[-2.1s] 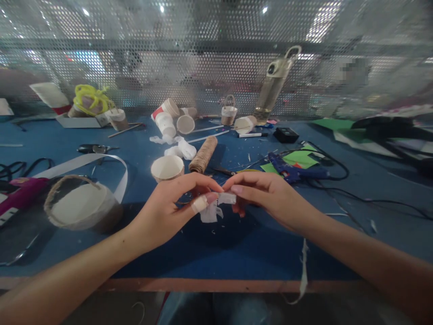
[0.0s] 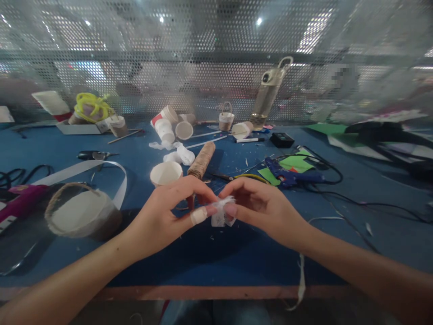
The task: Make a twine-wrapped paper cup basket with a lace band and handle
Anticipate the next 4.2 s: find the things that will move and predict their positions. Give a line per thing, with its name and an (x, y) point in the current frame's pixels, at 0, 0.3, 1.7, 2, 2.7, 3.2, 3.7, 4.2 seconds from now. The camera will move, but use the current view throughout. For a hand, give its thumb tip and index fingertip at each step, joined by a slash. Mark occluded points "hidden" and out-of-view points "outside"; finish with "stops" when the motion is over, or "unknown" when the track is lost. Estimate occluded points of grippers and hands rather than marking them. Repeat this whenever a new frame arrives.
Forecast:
twine-wrapped paper cup: (166, 175) (166, 175) (166, 175) (169, 175) (172, 174) (177, 167) (183, 159) (218, 226)
long white lace strip: (223, 208) (222, 207) (215, 202) (227, 209) (236, 192) (226, 209) (247, 187) (255, 188)
left hand: (215, 208)/(216, 205) (213, 205)/(211, 207) (195, 191)/(196, 193) (192, 182)/(194, 187) (176, 183)/(184, 181) (185, 181)/(196, 171) (171, 163)/(176, 162) (212, 230)/(219, 231)
right hand: (224, 209)/(221, 200) (226, 201)/(223, 196) (221, 236)/(215, 194) (239, 220)/(245, 219) (236, 190)/(246, 199) (220, 210)/(227, 212) (247, 162)/(248, 170) (246, 167)/(247, 173)

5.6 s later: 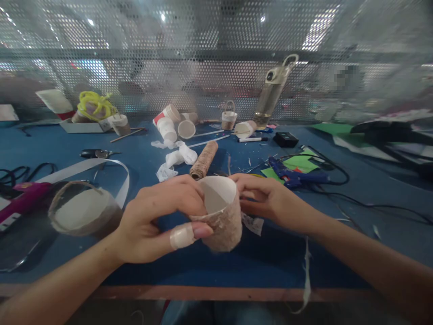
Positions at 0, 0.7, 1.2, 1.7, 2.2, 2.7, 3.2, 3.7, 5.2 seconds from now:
twine-wrapped paper cup: (218, 215) (228, 222) (224, 228) (227, 227) (222, 229) (221, 224) (223, 239) (224, 241) (231, 239)
long white lace strip: (252, 220) (257, 184) (267, 211) (225, 253) (230, 260) (226, 236) (228, 223) (229, 223) (234, 214)
left hand: (210, 227)/(205, 230) (228, 251)/(225, 244) (218, 222)/(225, 221) (226, 272)/(214, 262) (203, 275)/(196, 283) (206, 239)/(198, 239) (212, 220)/(200, 223) (213, 218)/(198, 221) (210, 217)/(214, 220)
right hand: (231, 202)/(234, 206) (258, 177)/(263, 180) (267, 207)/(267, 205) (240, 268)/(226, 255) (239, 276)/(228, 257) (235, 248)/(234, 242) (236, 234)/(241, 230) (237, 232)/(240, 229) (250, 193)/(245, 194)

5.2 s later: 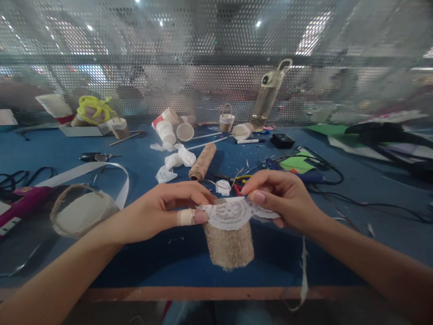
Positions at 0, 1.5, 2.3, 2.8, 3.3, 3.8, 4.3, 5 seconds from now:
twine-wrapped paper cup: (229, 237) (235, 244) (245, 231) (255, 254) (252, 232) (226, 213) (219, 218) (227, 223)
long white lace strip: (231, 213) (226, 201) (230, 198) (249, 255) (248, 232) (227, 206) (221, 207) (223, 210)
left hand: (209, 217)/(212, 220) (201, 212)/(210, 206) (207, 212)/(210, 211) (219, 252)/(226, 255) (224, 231)/(229, 232) (213, 212)/(218, 212) (206, 210)/(213, 199) (205, 207)/(211, 201)
right hand: (247, 193)/(242, 194) (237, 207)/(231, 196) (228, 199)/(220, 186) (226, 214)/(215, 190) (229, 197)/(223, 184) (218, 218)/(218, 201) (220, 213)/(220, 213) (223, 208)/(229, 216)

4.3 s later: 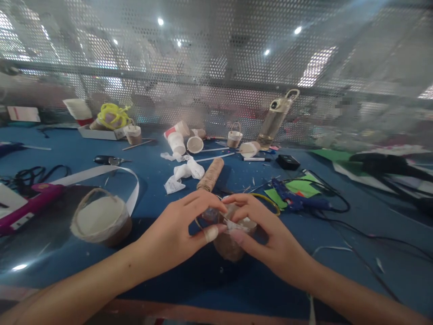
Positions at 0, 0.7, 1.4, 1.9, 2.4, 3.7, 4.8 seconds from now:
twine-wrapped paper cup: (232, 237) (240, 243) (239, 250) (242, 255) (243, 261) (229, 260) (225, 262)
long white lace strip: (234, 226) (237, 229) (236, 233) (235, 239) (237, 246) (229, 242) (231, 245)
left hand: (219, 227)/(227, 216) (218, 223)/(226, 219) (223, 228)/(229, 225) (220, 233)/(236, 231) (221, 238)/(242, 242) (231, 237)/(234, 232) (231, 232)/(229, 233)
right hand: (232, 231)/(232, 231) (236, 227)/(241, 235) (234, 226)/(242, 241) (235, 232)/(246, 247) (239, 239)/(245, 252) (233, 244)/(239, 256) (240, 251)/(248, 259)

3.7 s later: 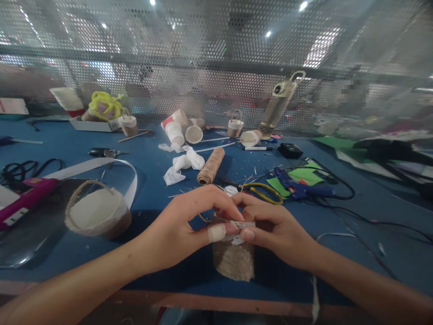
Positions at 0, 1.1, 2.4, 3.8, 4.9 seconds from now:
twine-wrapped paper cup: (234, 251) (230, 253) (233, 221) (236, 229) (218, 205)
long white lace strip: (234, 233) (236, 235) (237, 222) (230, 229) (216, 214)
left hand: (236, 227)/(238, 222) (236, 222)/(233, 223) (228, 216)/(234, 216) (251, 267)/(241, 203) (245, 230)/(225, 188)
right hand: (238, 235)/(244, 247) (246, 242)/(254, 249) (252, 210)/(243, 191) (240, 206)/(245, 205) (241, 227)/(248, 232)

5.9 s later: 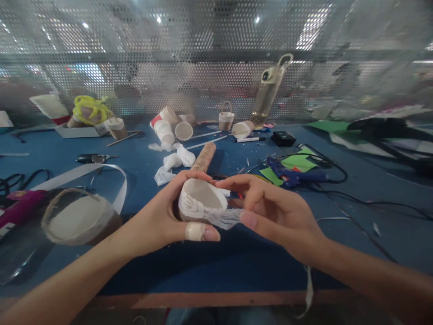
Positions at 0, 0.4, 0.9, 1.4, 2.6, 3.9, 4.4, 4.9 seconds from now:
twine-wrapped paper cup: (202, 202) (199, 199) (191, 189) (194, 194) (201, 204) (210, 214) (214, 225) (215, 233)
long white lace strip: (211, 214) (213, 208) (212, 210) (213, 206) (206, 212) (216, 220) (217, 222) (220, 225)
left hand: (220, 234)/(212, 183) (217, 225)/(208, 181) (207, 209)/(191, 172) (218, 220)/(200, 180) (209, 238)/(211, 179) (214, 231)/(219, 176) (226, 234)/(222, 230) (222, 231)/(218, 237)
right hand: (239, 214)/(250, 222) (239, 211)/(250, 220) (246, 233)/(260, 246) (247, 215)/(260, 229) (232, 208)/(239, 211) (235, 222)/(234, 216) (228, 225)/(229, 221) (233, 227)/(234, 222)

